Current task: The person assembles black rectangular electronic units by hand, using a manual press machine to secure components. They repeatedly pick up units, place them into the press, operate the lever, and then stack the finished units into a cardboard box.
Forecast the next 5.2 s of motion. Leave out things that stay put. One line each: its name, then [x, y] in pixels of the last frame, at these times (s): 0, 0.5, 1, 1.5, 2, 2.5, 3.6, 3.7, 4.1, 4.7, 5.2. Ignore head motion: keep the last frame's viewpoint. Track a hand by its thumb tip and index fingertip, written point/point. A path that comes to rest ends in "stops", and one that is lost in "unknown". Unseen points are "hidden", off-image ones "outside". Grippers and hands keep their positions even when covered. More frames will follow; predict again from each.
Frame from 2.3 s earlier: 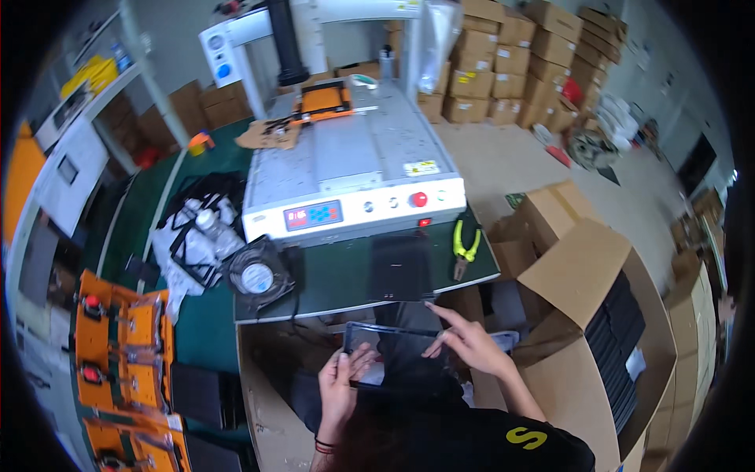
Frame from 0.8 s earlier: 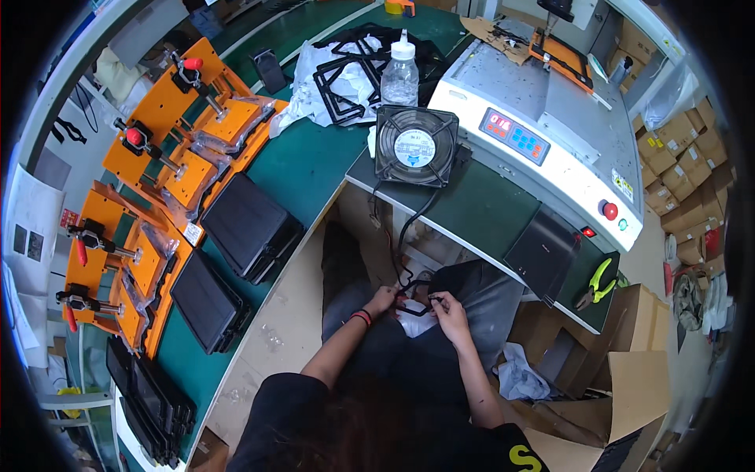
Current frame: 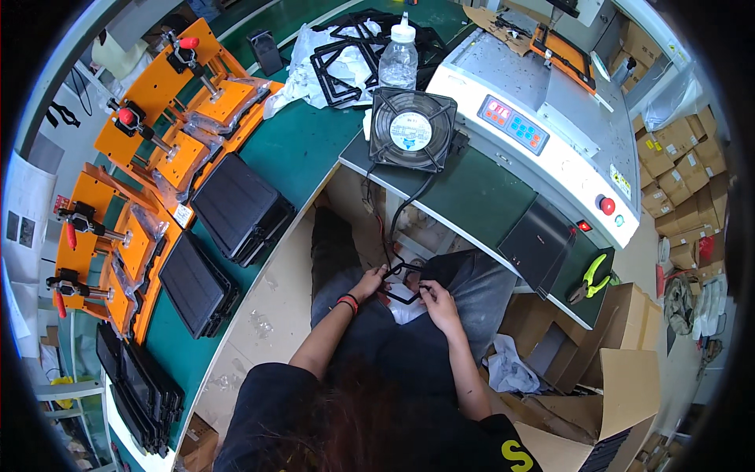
black rectangular plastic frame: [403, 282] [402, 283] [392, 284] [448, 299] [456, 296] [444, 299] [572, 64] [568, 67] [580, 69] stops
black rectangular plastic frame: [564, 54] [564, 54] [564, 54] [564, 54] [564, 54] [560, 62] [300, 201] [313, 205] [297, 198] [395, 217] [484, 296]
left hand: [387, 262]/[387, 272] [384, 263]/[390, 275] [370, 254]/[382, 265] [508, 176]/[495, 187] [571, 80]/[519, 26] [582, 81]/[532, 23] [312, 300]/[240, 191] [324, 301]/[252, 193] [303, 268]/[258, 184] [397, 285]/[354, 196] [428, 373]/[416, 253]
right hand: [423, 290]/[422, 283] [418, 291]/[414, 285] [408, 296]/[406, 289] [448, 306]/[450, 299] [438, 311]/[439, 304] [434, 314]/[435, 305] [553, 71]/[559, 75] [551, 76]/[561, 79] [610, 195]/[631, 195] [605, 224]/[634, 225] [539, 327]/[525, 218]

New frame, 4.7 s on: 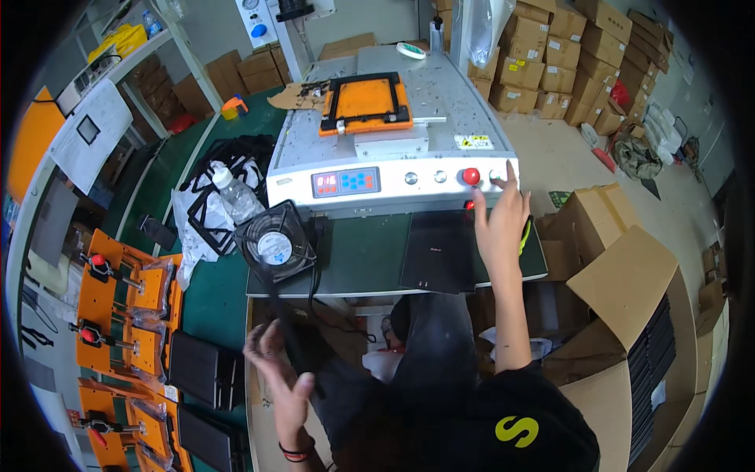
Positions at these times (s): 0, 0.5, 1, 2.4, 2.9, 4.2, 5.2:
black rectangular plastic frame: [287, 328] [387, 343] [372, 362] [348, 353] [347, 354] [355, 355] [275, 377]
flat black panel with small logo: [436, 250] [436, 250] [436, 250] [357, 360] [356, 359] [353, 354] [274, 377]
left hand: [313, 375]/[259, 326] [394, 419]/[324, 340] [325, 388]/[426, 375] [332, 404]/[392, 346] [329, 412]/[382, 351] [312, 381]/[372, 337] [270, 399]/[269, 381]
right hand: [478, 194]/[507, 169] [436, 343]/[387, 258] [411, 320]/[342, 303] [399, 403]/[387, 393] [399, 401]/[385, 390] [392, 392]/[373, 347] [289, 359]/[265, 322]

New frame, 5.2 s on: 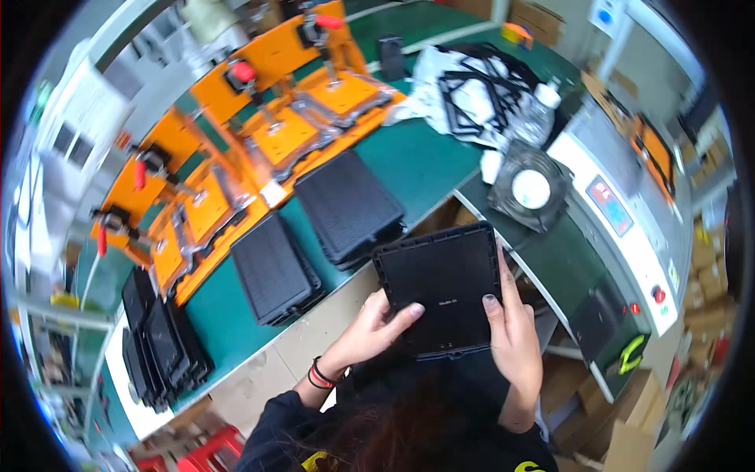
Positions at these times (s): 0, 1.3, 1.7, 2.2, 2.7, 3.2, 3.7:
black rectangular plastic frame: [440, 291] [334, 156] [322, 154] [297, 154] [290, 160] stops
flat black panel with small logo: [440, 291] [334, 156] [322, 154] [297, 154] [290, 160] stops
red-handled toggle press lever: [244, 73] [238, 72] [217, 28] [225, 31] [215, 39] [205, 43] [205, 43]
left hand: [411, 305]/[419, 285] [273, 67]/[270, 50] [233, 13]/[220, 18] [240, 14]/[232, 25] [223, 12]/[200, 16] [234, 167]/[234, 174] [243, 153]/[246, 156]
right hand: [486, 295]/[501, 247] [367, 147]/[357, 149] [345, 148]/[335, 154] [297, 156]/[294, 159] [299, 162]/[297, 159] [295, 153]/[302, 156] [293, 146]/[299, 150]

